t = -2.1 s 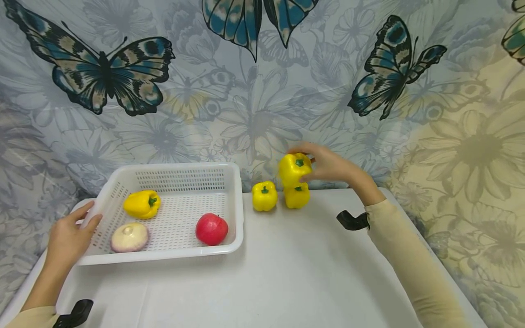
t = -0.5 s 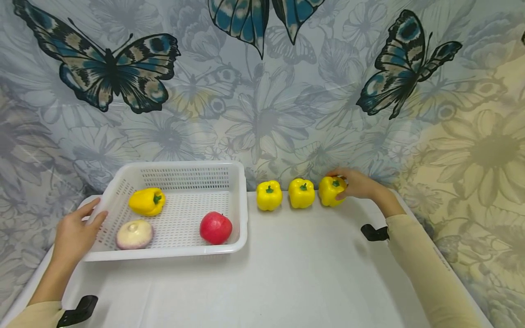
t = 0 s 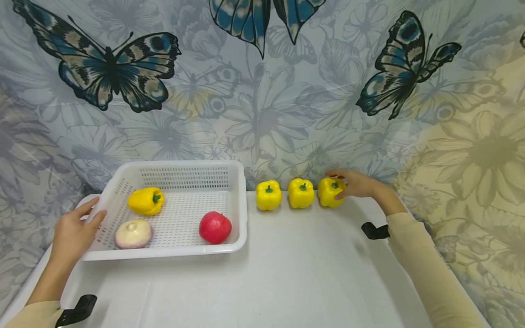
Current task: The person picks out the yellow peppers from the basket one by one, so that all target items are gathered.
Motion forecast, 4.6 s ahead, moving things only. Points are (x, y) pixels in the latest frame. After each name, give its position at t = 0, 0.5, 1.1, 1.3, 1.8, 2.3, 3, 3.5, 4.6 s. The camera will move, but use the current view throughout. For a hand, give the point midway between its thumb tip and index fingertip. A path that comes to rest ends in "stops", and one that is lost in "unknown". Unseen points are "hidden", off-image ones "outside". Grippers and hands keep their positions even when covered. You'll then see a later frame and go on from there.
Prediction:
right hand: (338, 187) (333, 177) (303, 159) (287, 158) (248, 165) (229, 166) (203, 173) (190, 179) (165, 198)

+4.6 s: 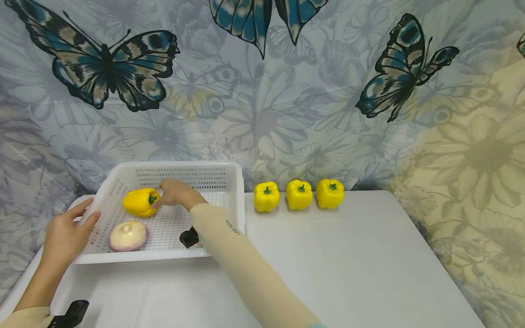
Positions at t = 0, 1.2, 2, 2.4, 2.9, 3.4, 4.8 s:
yellow bell pepper: (141, 202) (140, 201) (143, 202) (154, 204) (161, 196) (171, 193) (220, 187)
right hand: (162, 199) (149, 199) (145, 200) (155, 202) (163, 193) (173, 190) (224, 187)

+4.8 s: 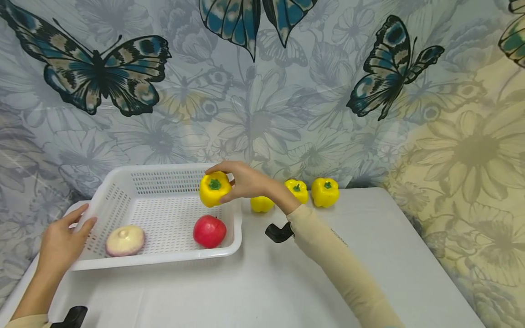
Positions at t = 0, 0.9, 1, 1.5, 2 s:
yellow bell pepper: (215, 189) (252, 185) (257, 184) (287, 177) (317, 174)
right hand: (219, 189) (257, 182) (261, 182) (292, 175) (324, 172)

